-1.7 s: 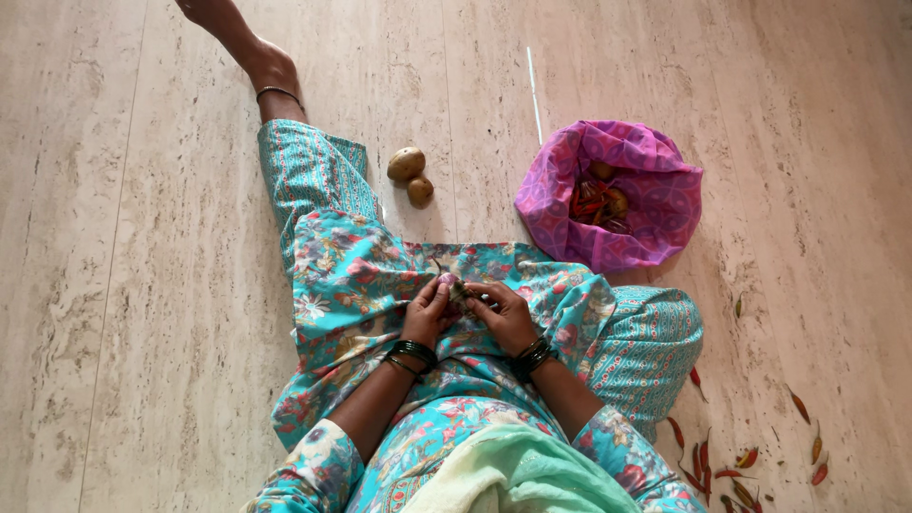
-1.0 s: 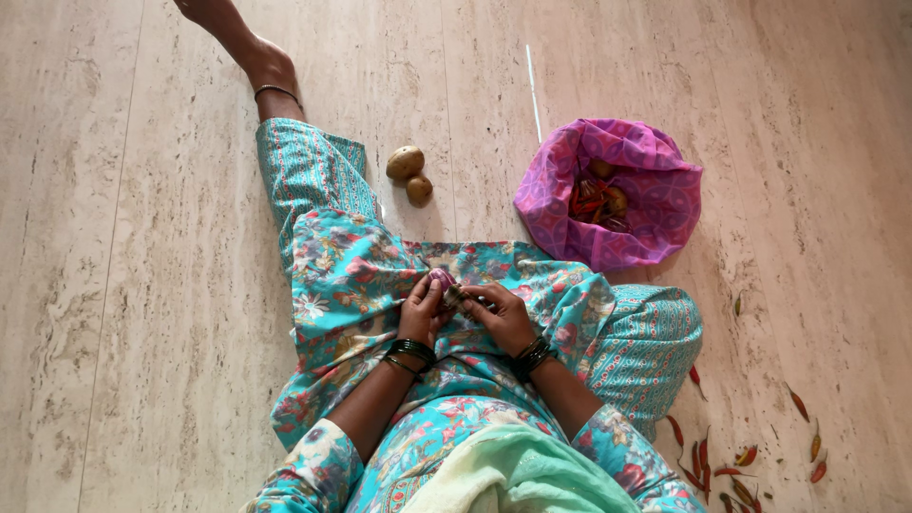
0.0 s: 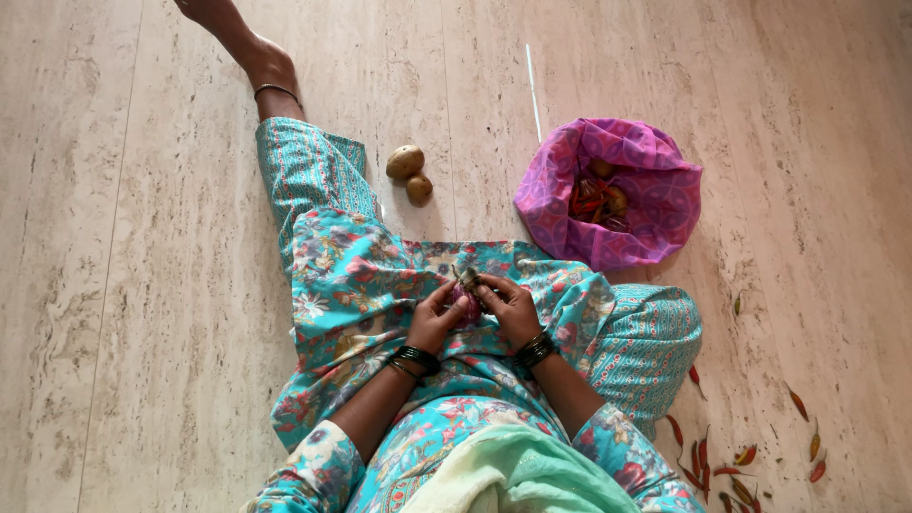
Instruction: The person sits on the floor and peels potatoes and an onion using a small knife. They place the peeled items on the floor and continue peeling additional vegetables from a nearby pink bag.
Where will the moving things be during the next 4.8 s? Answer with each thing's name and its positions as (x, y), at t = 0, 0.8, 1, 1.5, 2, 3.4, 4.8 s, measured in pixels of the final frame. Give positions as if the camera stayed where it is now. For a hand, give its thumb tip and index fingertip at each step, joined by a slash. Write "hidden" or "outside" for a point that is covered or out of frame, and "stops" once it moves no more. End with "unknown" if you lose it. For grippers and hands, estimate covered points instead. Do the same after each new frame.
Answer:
small purple onion-shaped eggplant with stem: (460, 301) (459, 295) (436, 281) (465, 300) (457, 297) (463, 306) (468, 302)
small crumpled olive patterned cloth: (470, 285) (471, 284) (453, 294) (473, 282) (469, 289) (470, 287) (477, 287)
left hand: (462, 300)/(460, 280) (456, 294)/(452, 273) (431, 284)/(432, 269) (464, 301)/(458, 280) (456, 292)/(456, 279) (458, 299)/(455, 282) (464, 303)/(461, 284)
right hand: (482, 290)/(477, 278) (481, 290)/(476, 277) (467, 303)/(463, 290) (484, 288)/(478, 277) (478, 294)/(473, 282) (479, 295)/(474, 284) (486, 291)/(481, 280)

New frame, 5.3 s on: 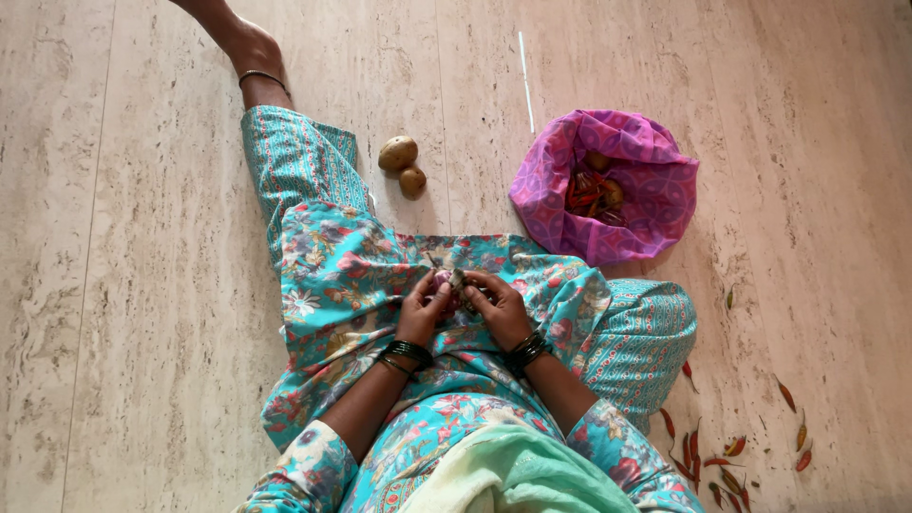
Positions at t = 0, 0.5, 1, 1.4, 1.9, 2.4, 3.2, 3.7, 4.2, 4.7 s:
small purple onion-shaped eggplant with stem: (442, 285) (430, 278) (451, 292) (442, 281) (432, 276) (461, 297) (442, 272) (435, 275) (464, 298) (437, 275)
left hand: (444, 287)/(438, 269) (427, 278)/(430, 267) (446, 288)/(448, 273) (439, 284)/(439, 269) (430, 282)/(426, 265) (456, 295)/(456, 278) (441, 285)/(433, 264) (427, 277)/(430, 268) (457, 294)/(458, 277) (427, 280)/(431, 271)

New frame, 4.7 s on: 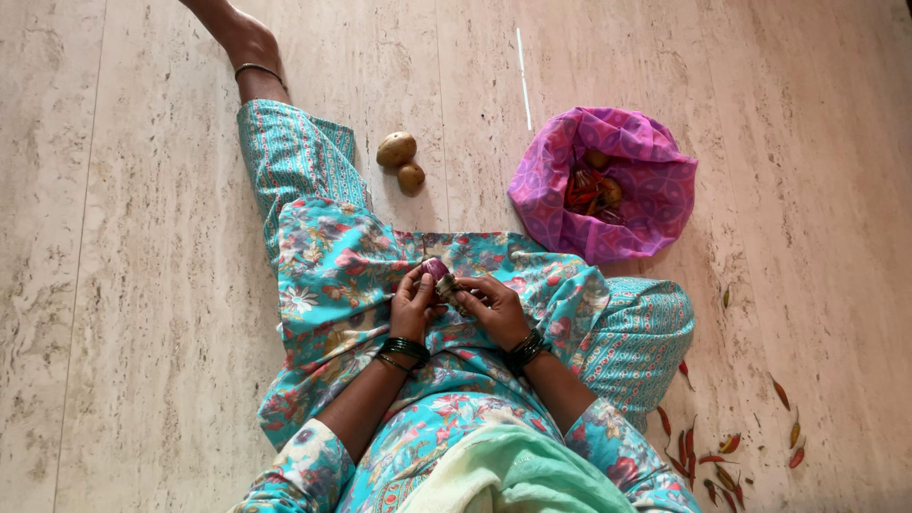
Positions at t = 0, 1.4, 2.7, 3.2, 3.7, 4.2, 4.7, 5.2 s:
small purple onion-shaped eggplant with stem: (435, 271) (466, 295) (435, 276) (436, 276) (457, 291) (430, 274) (434, 272) (459, 294)
small crumpled olive patterned cloth: (449, 288) (474, 274) (449, 290) (454, 283) (468, 277) (447, 288) (455, 280) (466, 274)
left hand: (425, 276)/(428, 266) (457, 295)/(456, 277) (431, 278)/(434, 266) (431, 278)/(433, 267) (448, 288)/(453, 275) (425, 275)/(428, 263) (429, 277)/(426, 260) (460, 293)/(457, 271)
right hand: (461, 297)/(456, 282) (483, 278)/(478, 267) (461, 297)/(458, 284) (468, 291)/(462, 279) (478, 282)/(473, 271) (460, 295)/(457, 282) (468, 288)/(463, 277) (477, 280)/(473, 270)

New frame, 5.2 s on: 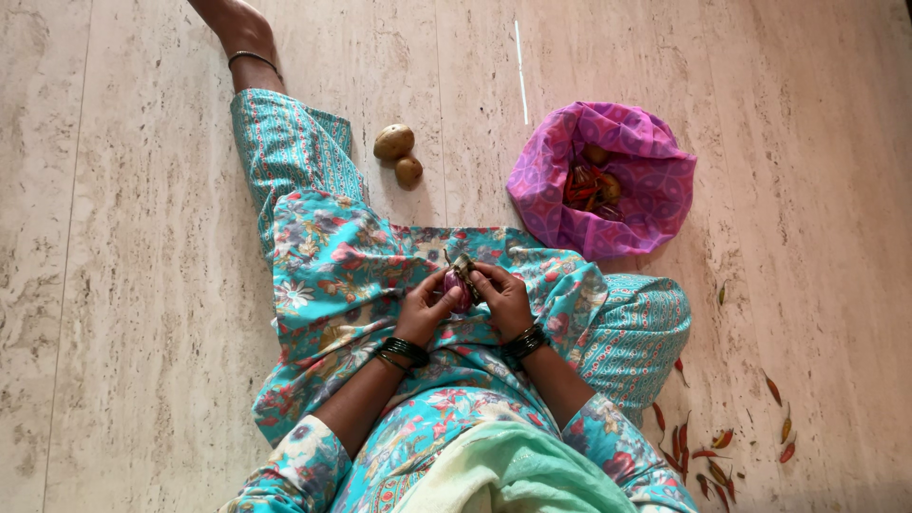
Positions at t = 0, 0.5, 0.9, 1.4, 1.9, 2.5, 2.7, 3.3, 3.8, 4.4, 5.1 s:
small purple onion-shaped eggplant with stem: (456, 291) (430, 268) (448, 284) (443, 283) (426, 268) (429, 265) (438, 269) (433, 268) (448, 285) (455, 304) (421, 288)
small crumpled olive patterned cloth: (463, 271) (444, 285) (461, 273) (458, 278) (441, 285) (447, 275) (453, 278) (449, 287) (459, 273) (463, 276) (447, 296)
left hand: (457, 289)/(453, 267) (425, 272)/(425, 257) (445, 284)/(443, 264) (439, 280)/(444, 270) (420, 272)/(415, 255) (428, 274)/(420, 254) (432, 276)/(431, 258) (425, 273)/(426, 260) (440, 290)/(440, 266) (450, 302)/(449, 285) (416, 288)/(422, 282)
right hand: (474, 277)/(470, 266) (458, 290)/(454, 278) (472, 277)/(468, 266) (467, 282)/(463, 270) (456, 292)/(451, 280) (461, 282)/(457, 270) (464, 284)/(461, 271) (462, 291)/(459, 280) (472, 281)/(469, 267) (477, 283)/(470, 269) (459, 309)/(452, 286)

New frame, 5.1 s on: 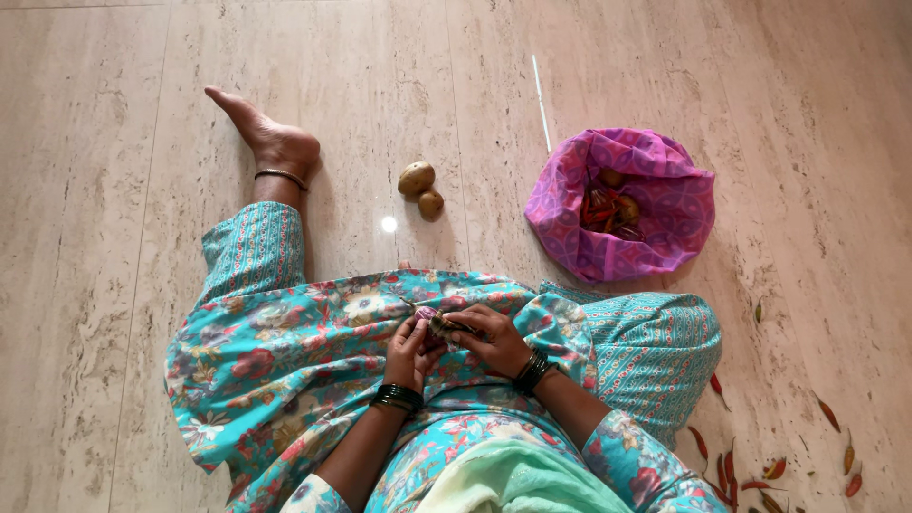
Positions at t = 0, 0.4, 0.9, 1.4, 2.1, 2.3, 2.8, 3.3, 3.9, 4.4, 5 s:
small purple onion-shaped eggplant with stem: (426, 321) (443, 327) (427, 311) (418, 310) (421, 317) (417, 314) (435, 317) (445, 324) (451, 324) (432, 316) (423, 317)
small crumpled olive patterned cloth: (443, 326) (449, 314) (437, 315) (428, 323) (435, 323) (426, 332) (445, 316) (451, 306) (457, 308) (440, 325) (435, 327)
left hand: (420, 320)/(427, 314) (437, 323)/(444, 310) (424, 314)/(429, 301) (409, 313)/(415, 298) (417, 322)/(418, 301) (408, 314)/(414, 301) (427, 318)/(428, 302) (443, 320)/(448, 307) (445, 322)/(448, 306) (427, 315)/(437, 307) (421, 316)/(427, 309)
right hand: (456, 338)/(448, 316) (460, 318)/(456, 301) (450, 326)/(447, 310) (442, 332)/(438, 315) (448, 327)/(442, 314) (438, 339)/(434, 325) (454, 322)/(450, 312) (460, 315)/(455, 306) (465, 314)/(459, 304) (453, 329)/(449, 318) (448, 333)/(443, 321)

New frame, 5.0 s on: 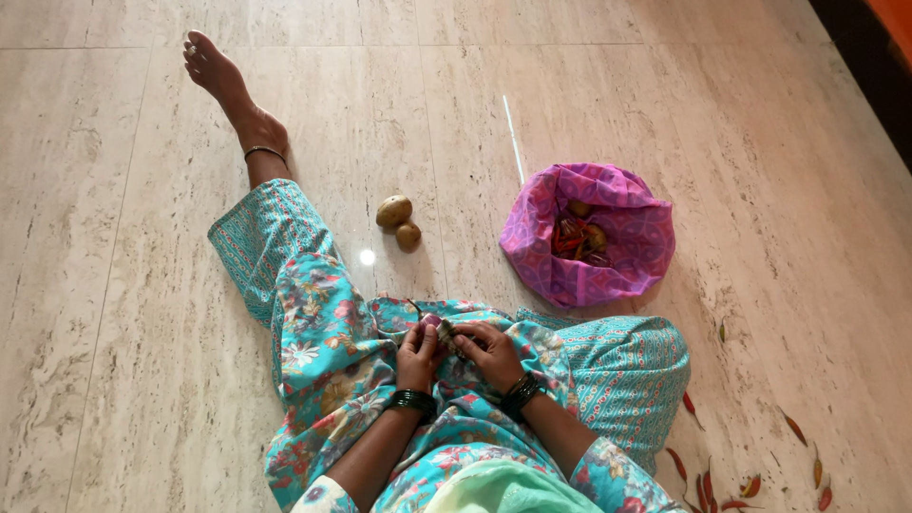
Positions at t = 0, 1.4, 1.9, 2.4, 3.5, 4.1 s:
small purple onion-shaped eggplant with stem: (430, 328) (452, 348) (437, 333) (429, 331) (444, 340) (472, 331)
small crumpled olive patterned cloth: (446, 335) (459, 328) (452, 332) (448, 340) (461, 337) (486, 323)
left hand: (429, 327)/(434, 320) (446, 342)/(451, 334) (432, 332)/(437, 322) (426, 332)/(423, 318) (434, 342)/(434, 327) (473, 348)/(460, 317)
right hand: (459, 340)/(453, 330) (469, 331)/(464, 323) (464, 338)/(459, 329) (462, 344)/(457, 335) (474, 341)/(468, 333) (475, 333)/(474, 319)

